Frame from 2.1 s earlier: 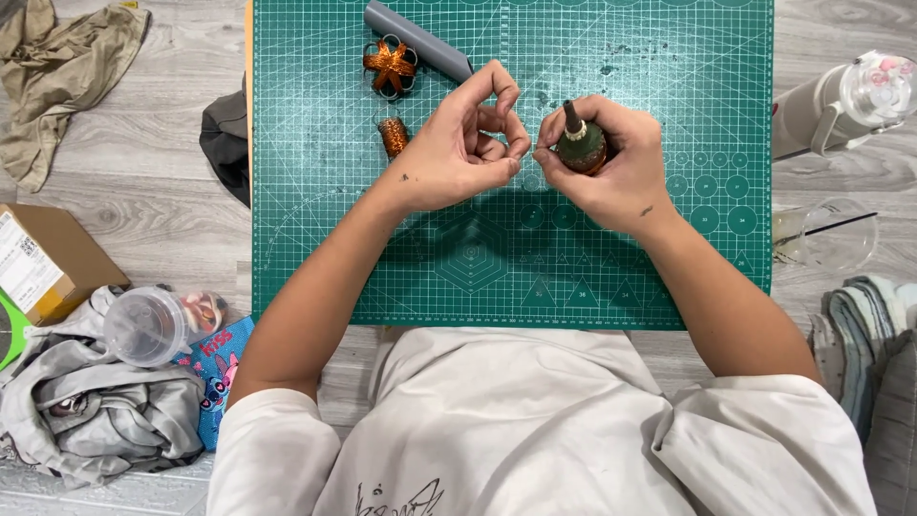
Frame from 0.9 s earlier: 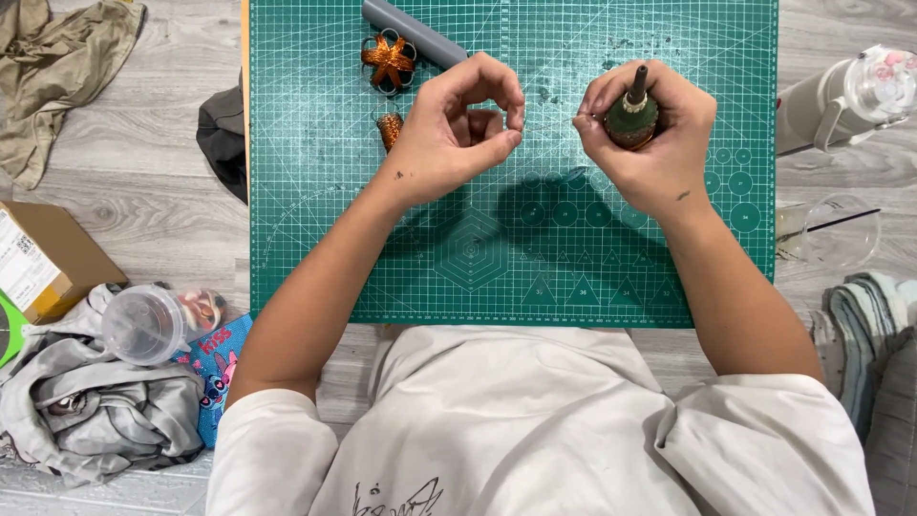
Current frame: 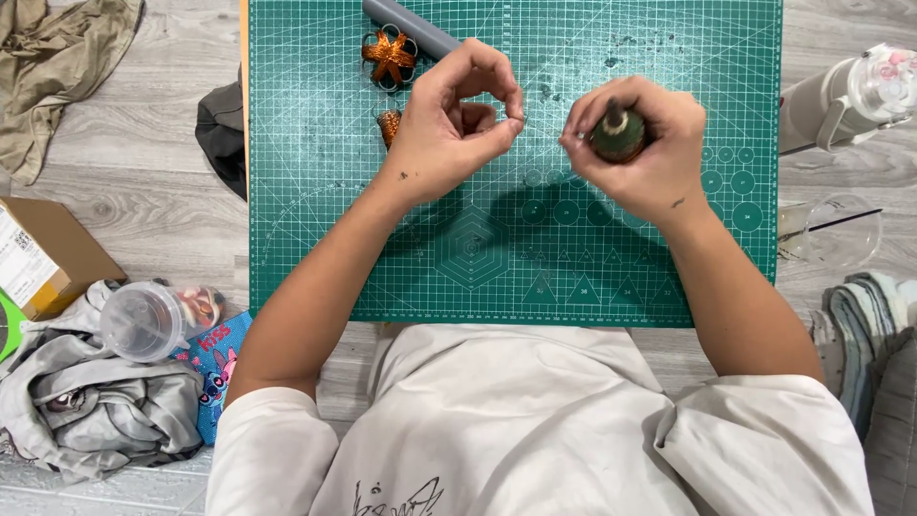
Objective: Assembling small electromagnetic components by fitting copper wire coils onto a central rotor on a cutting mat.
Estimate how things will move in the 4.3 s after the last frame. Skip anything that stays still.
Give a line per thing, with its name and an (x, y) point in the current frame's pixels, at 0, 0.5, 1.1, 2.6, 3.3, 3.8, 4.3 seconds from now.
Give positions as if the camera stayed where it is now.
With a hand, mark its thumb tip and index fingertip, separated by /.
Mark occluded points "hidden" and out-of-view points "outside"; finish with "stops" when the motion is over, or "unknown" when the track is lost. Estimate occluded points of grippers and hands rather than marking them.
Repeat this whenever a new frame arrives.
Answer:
green motor rotor with copper windings: (618, 135) (594, 139) (607, 128) (608, 144) (598, 157) (619, 144) (626, 130)
left hand: (518, 124)/(512, 94) (515, 134)/(489, 89) (521, 146)/(496, 104) (523, 158)/(512, 118) (514, 135)/(488, 89) (518, 144)/(509, 89) (521, 135)/(509, 89)
right hand: (567, 143)/(590, 129) (550, 144)/(561, 123) (557, 137)/(587, 120) (547, 164)/(578, 144) (540, 177)/(570, 159) (556, 159)/(591, 144) (567, 142)/(596, 130)

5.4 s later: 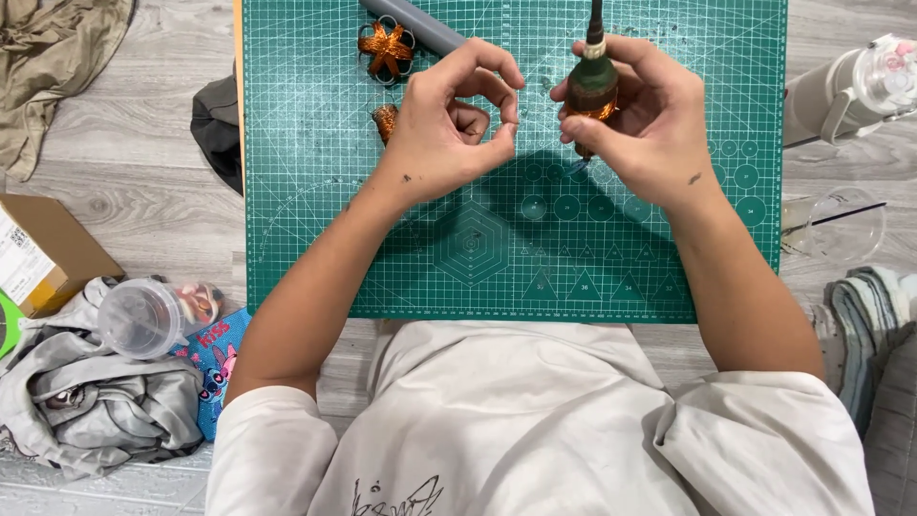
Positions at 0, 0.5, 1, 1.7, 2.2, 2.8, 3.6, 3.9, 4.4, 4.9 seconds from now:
green motor rotor with copper windings: (592, 89) (579, 109) (565, 115) (583, 114) (573, 134) (558, 163) (575, 110) (578, 108) (579, 135) (567, 144)
left hand: (512, 130)/(519, 85) (528, 141)/(526, 91) (523, 131)/(532, 109) (526, 129)/(526, 110) (527, 141)/(503, 112) (524, 134)/(491, 97) (519, 128)/(521, 113) (522, 124)/(523, 124) (522, 146)/(512, 108) (523, 171)/(545, 93)
right hand: (565, 132)/(581, 45) (550, 154)/(553, 88) (539, 160)/(545, 83) (551, 172)/(567, 81) (544, 185)/(560, 110) (535, 201)/(538, 153) (546, 141)/(551, 88) (545, 139)/(549, 90) (545, 151)/(556, 121) (548, 165)/(558, 97)

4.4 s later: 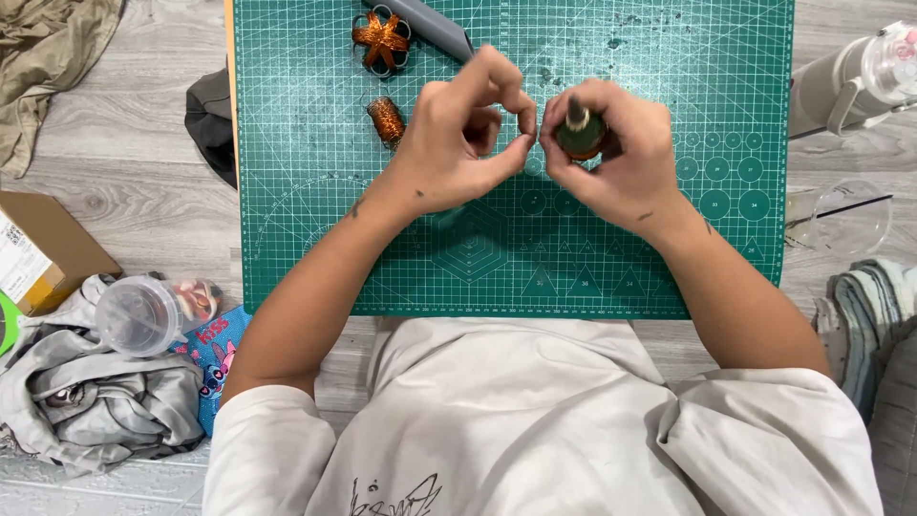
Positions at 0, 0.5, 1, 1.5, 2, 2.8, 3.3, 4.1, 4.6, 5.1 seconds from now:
green motor rotor with copper windings: (580, 132) (568, 141) (560, 157) (576, 148) (565, 77) (541, 94) (505, 91) (411, 47) (356, 18) outside
loose copper wire coil bundle: (387, 122) (387, 122) (387, 122) (387, 122) (387, 122) hidden hidden (482, 155) (527, 160) (580, 174)
left hand: (522, 143)/(511, 104) (523, 168)/(545, 89) (548, 180)/(554, 123) (552, 149)/(575, 107) (557, 117)/(557, 56) (545, 149)/(550, 94) (539, 121)/(532, 117) (468, 73)/(453, 59) (422, 29)/(409, 20) outside
right hand: (545, 148)/(556, 117) (549, 162)/(558, 93) (563, 177)/(540, 86) (560, 161)/(553, 69) (555, 168)/outside (554, 108)/(559, 96) (551, 130)/(551, 122) (562, 115)/(566, 106) (584, 100)/(588, 97) (607, 94)/(618, 91)

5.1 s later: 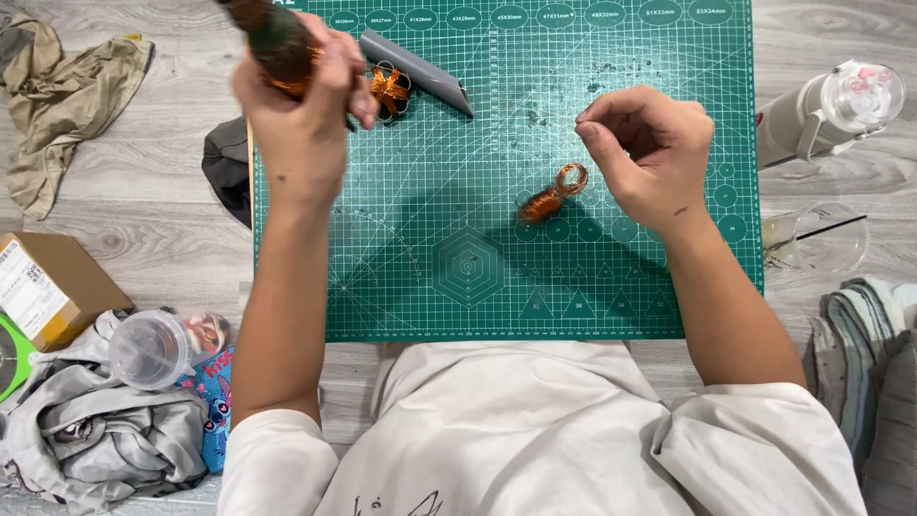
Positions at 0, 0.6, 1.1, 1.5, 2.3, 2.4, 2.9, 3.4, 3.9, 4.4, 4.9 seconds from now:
green motor rotor with copper windings: (284, 47) hidden hidden hidden (157, 65) (184, 77) (130, 127) (144, 184) (260, 159) (350, 140) (351, 146)
loose copper wire coil bundle: (552, 195) (571, 225) (592, 217) (638, 192) (693, 212) (693, 212) (687, 204) (643, 47) (646, 37) stops
right hand: (575, 126)/(584, 124) (632, 83)/(626, 90) outside/(691, 1) outside/(685, 14) (615, 79)/(627, 18) (587, 103)/(591, 29) (673, 218)/(700, 144) (656, 37)/(638, 2) (675, 213)/(679, 192) (645, 376)/(629, 358) (634, 394)/(618, 392)

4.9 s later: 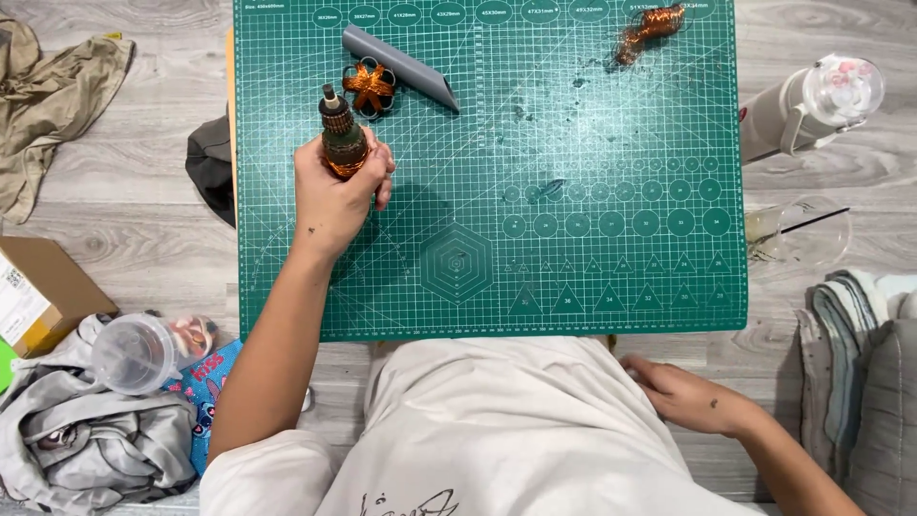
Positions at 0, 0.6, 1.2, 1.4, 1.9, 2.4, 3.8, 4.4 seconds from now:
green motor rotor with copper windings: (341, 142) (343, 142) (349, 146) (398, 145) (445, 137) (456, 138) (367, 109) (377, 113)
left hand: (387, 160)/(376, 151) (389, 163)/(376, 154) (396, 162)/(385, 153) (445, 165)/(437, 150) (482, 153)/(474, 154) (488, 158)/(482, 148) (418, 113)/(409, 105) (429, 125)/(419, 113)
right hand: (630, 389)/(614, 387) (642, 420)/(637, 415) (630, 378)/(615, 359) (564, 289)/(555, 246) (479, 163)/(477, 132) (508, 150)/(507, 152) (551, 125)/(555, 139) (545, 145)/(544, 131)

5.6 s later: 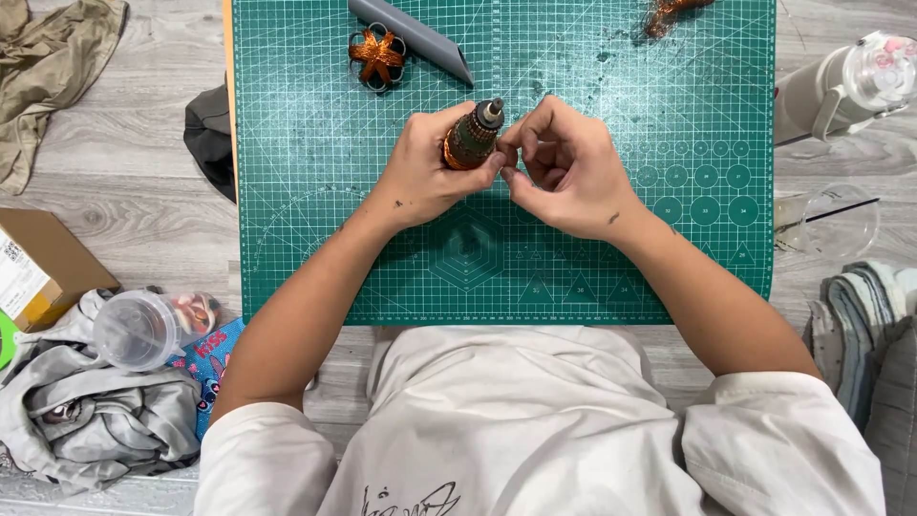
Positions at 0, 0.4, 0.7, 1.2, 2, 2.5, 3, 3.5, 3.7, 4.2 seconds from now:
green motor rotor with copper windings: (471, 139) (456, 124) (454, 119) (455, 113) (462, 117) (459, 108) (451, 100) (387, 70) (374, 60) (315, 36)
left hand: (503, 157)/(489, 157) (489, 156)/(480, 138) (486, 150)/(475, 140) (489, 146)/(473, 138) (492, 145)/(476, 144) (489, 132)/(467, 138) (483, 124)/(465, 130) (436, 84)/(421, 85) (423, 71)/(412, 76) (363, 31)/(353, 39)
right hand: (513, 169)/(527, 155) (508, 188)/(526, 156) (507, 188)/(524, 154) (504, 185)/(523, 155) (502, 171)/(512, 139) (503, 177)/(507, 146) (499, 169)/(502, 145) (520, 176)/(524, 137) (522, 177)/(524, 131) (533, 176)/(521, 127)

